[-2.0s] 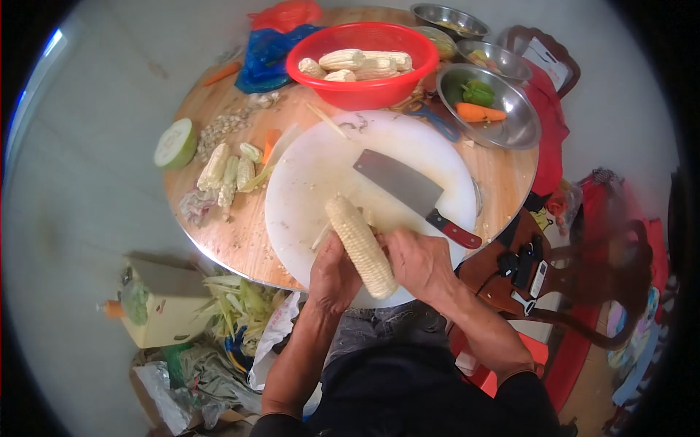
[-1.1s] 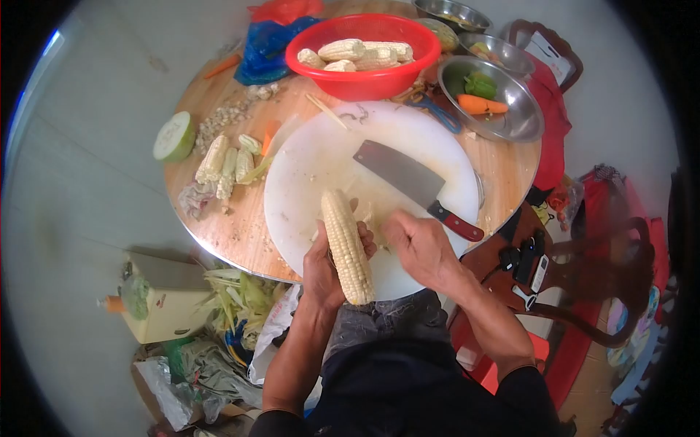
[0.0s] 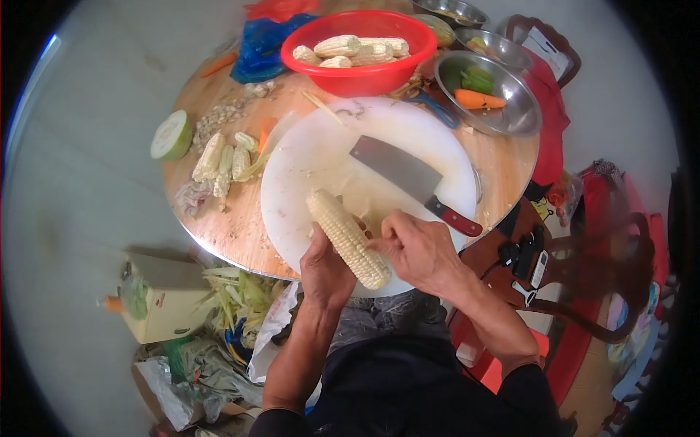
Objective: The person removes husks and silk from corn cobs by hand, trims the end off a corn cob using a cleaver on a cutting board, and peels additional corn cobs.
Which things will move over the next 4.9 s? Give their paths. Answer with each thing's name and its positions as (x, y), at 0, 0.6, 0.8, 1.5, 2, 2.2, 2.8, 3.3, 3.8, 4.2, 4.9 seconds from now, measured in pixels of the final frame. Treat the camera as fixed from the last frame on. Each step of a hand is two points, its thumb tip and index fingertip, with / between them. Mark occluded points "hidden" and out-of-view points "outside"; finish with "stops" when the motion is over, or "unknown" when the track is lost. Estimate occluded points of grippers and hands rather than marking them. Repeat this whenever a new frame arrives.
left hand: (312, 222)/(342, 205) (317, 222)/(351, 203) (324, 221)/(353, 204) (327, 218)/(356, 205) (320, 221)/(351, 204) (320, 223)/(350, 205) (325, 224)/(353, 207) (326, 221)/(353, 205) (322, 221)/(339, 206) (323, 219)/(341, 207) (310, 217)/(331, 205)
right hand: (383, 230)/(392, 233) (383, 215)/(393, 219) (360, 232)/(376, 232) (365, 242)/(380, 246) (392, 210)/(399, 211) (374, 219)/(387, 216) (386, 222)/(396, 223) (384, 238)/(401, 245) (394, 235)/(405, 242) (398, 231)/(411, 242) (406, 257)/(413, 255)

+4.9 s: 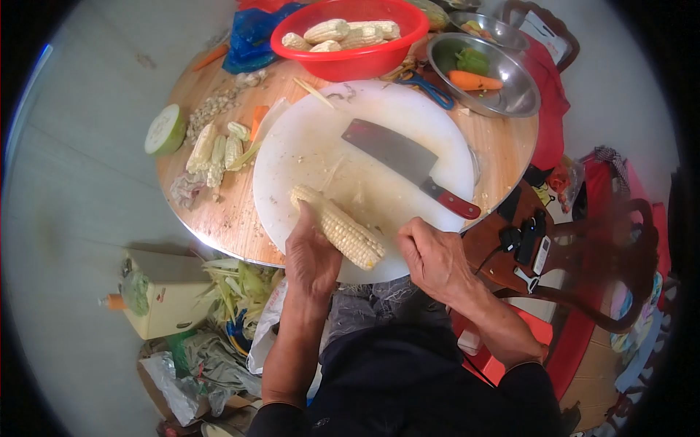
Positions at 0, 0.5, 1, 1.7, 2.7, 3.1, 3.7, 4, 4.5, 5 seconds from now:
husked white corn cob: (339, 227) (339, 227) (335, 227) (338, 220) (375, 175) (363, 165) (395, 2) outside (375, 20) (374, 25)
left hand: (299, 202)/(322, 189) (298, 203)/(320, 190) (290, 203)/(314, 191) (290, 202)/(312, 187) (313, 195)/(323, 210) (319, 194)/(322, 214) (311, 216)/(314, 218) (313, 218)/(313, 218) (311, 218)/(313, 219) (303, 209)/(296, 201)
right hand: (400, 241)/(407, 238) (380, 259)/(386, 249) (379, 261)/(385, 245) (387, 251)/(399, 202) (409, 174)/(367, 193) (390, 160)/(349, 181) outside/(400, 17) outside/(392, 2) (373, 27)/(381, 21) (401, 95)/(403, 89)

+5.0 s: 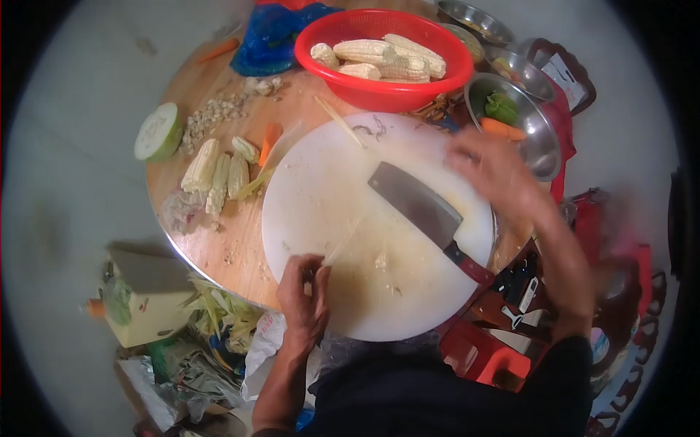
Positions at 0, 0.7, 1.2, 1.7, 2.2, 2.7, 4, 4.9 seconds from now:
corn cob in green husk: hidden hidden hidden hidden hidden hidden (244, 354) (355, 329)
cleaver with red handle: (422, 211) (422, 211) (421, 215) (419, 210) (417, 211) (416, 211) (440, 234) (440, 234)
left hand: (326, 269)/(318, 258) (297, 290)/(302, 279) (216, 346)/(212, 347) (296, 361)/(302, 357) (305, 313)/(302, 310) (324, 319)/(320, 317) (223, 392)/(216, 386) (292, 336)/(278, 279)
right hand: (453, 162)/(453, 152) (457, 267)/(463, 247) (457, 266)/(462, 245) (455, 262)/(462, 244) (453, 261)/(460, 245) (453, 260)/(460, 246) (433, 301)/(452, 281) (412, 332)/(411, 307)

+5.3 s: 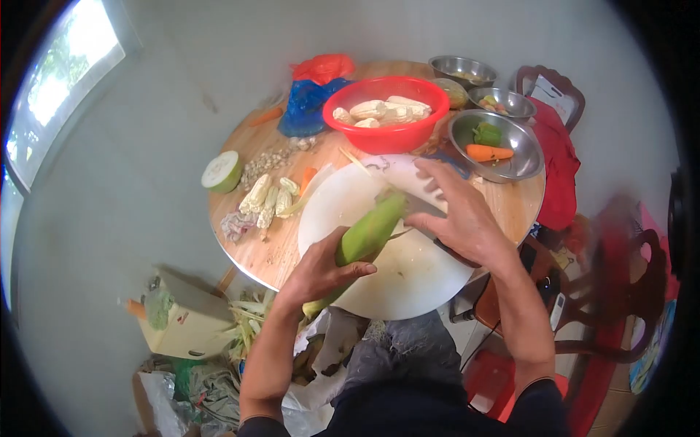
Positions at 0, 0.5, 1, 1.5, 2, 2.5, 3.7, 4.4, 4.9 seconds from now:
corn cob in green husk: (361, 245) (361, 262) (365, 278) (352, 269) (362, 262) (357, 252) (306, 209) (320, 216) (330, 212)
left hand: (378, 276)/(364, 238) (379, 280)/(361, 256) (371, 283)/(367, 260) (346, 252)/(357, 249) (342, 244)/(373, 242) (344, 196)/(350, 203) (270, 164)/(295, 167) (324, 211)/(310, 188) (365, 233)/(342, 191)
right hand: (407, 218)/(414, 173) (391, 218)/(389, 213) (399, 231)/(398, 231) (388, 250)/(384, 251) (406, 226)/(401, 220) (386, 191)/(388, 211) (374, 290)/(373, 288) (357, 248)/(370, 231) (344, 196)/(348, 189)

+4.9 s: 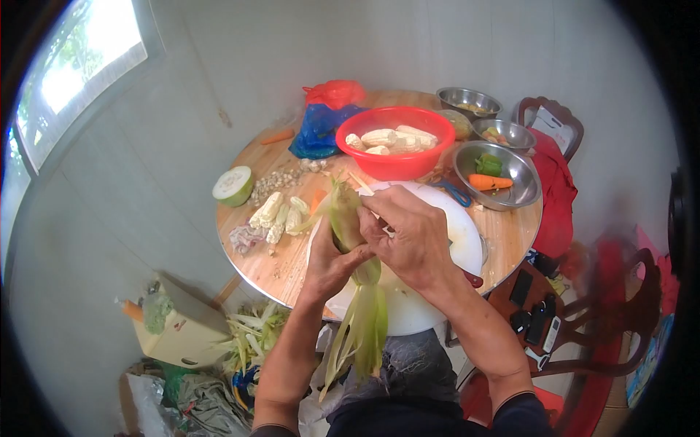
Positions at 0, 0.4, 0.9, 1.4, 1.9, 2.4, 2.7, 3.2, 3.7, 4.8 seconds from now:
corn cob in green husk: (350, 227) (362, 226) (365, 226) (362, 217) (335, 232) (330, 228) (342, 224) (361, 230) (370, 235) (319, 230)
left hand: (380, 247)/(359, 210) (391, 251)/(366, 213) (371, 233)/(359, 193) (360, 206)/(363, 197) (316, 188)/(324, 197) (306, 186)/(320, 194) (329, 194)/(341, 195) (368, 234)/(361, 204) (385, 241)/(375, 212) (321, 210)/(311, 205)
right hand: (365, 213)/(368, 207) (387, 207)/(388, 205) (402, 200)/(389, 197) (400, 218)/(389, 220) (397, 297)/(385, 304) (396, 308)/(385, 317) (396, 262)/(387, 261) (377, 214)/(377, 197) (396, 208)/(395, 205) (389, 231)/(374, 228)

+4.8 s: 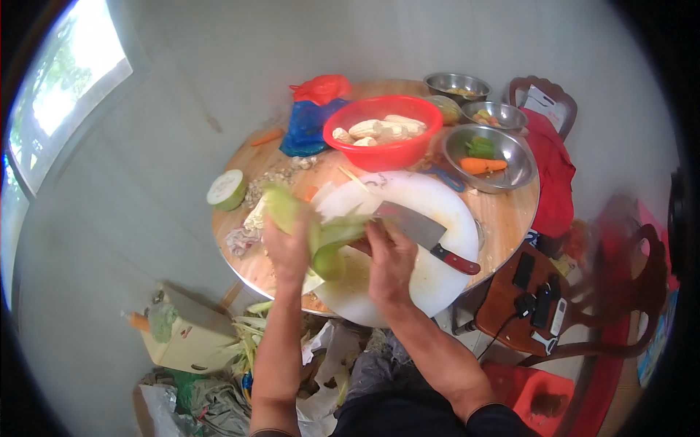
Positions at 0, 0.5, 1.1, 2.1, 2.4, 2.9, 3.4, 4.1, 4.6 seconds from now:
corn cob in green husk: (303, 227) (303, 232) (307, 227) (335, 237) (342, 237) (350, 237) (355, 237) (342, 237) (310, 229)
left hand: (304, 207)/(294, 203) (289, 193)/(290, 199) (286, 194)/(297, 191) (366, 252)/(345, 209) (372, 257)/(348, 211) (380, 259)/(360, 208) (393, 258)/(370, 213) (355, 251)/(353, 214) (306, 208)/(311, 199)
right hand: (373, 222)/(359, 221) (380, 230)/(374, 261) (344, 319)/(351, 327) (353, 219)/(350, 205) (356, 219)/(359, 203) (366, 213)/(363, 200) (378, 215)/(378, 210) (358, 215)/(355, 203) (369, 237)/(361, 239)

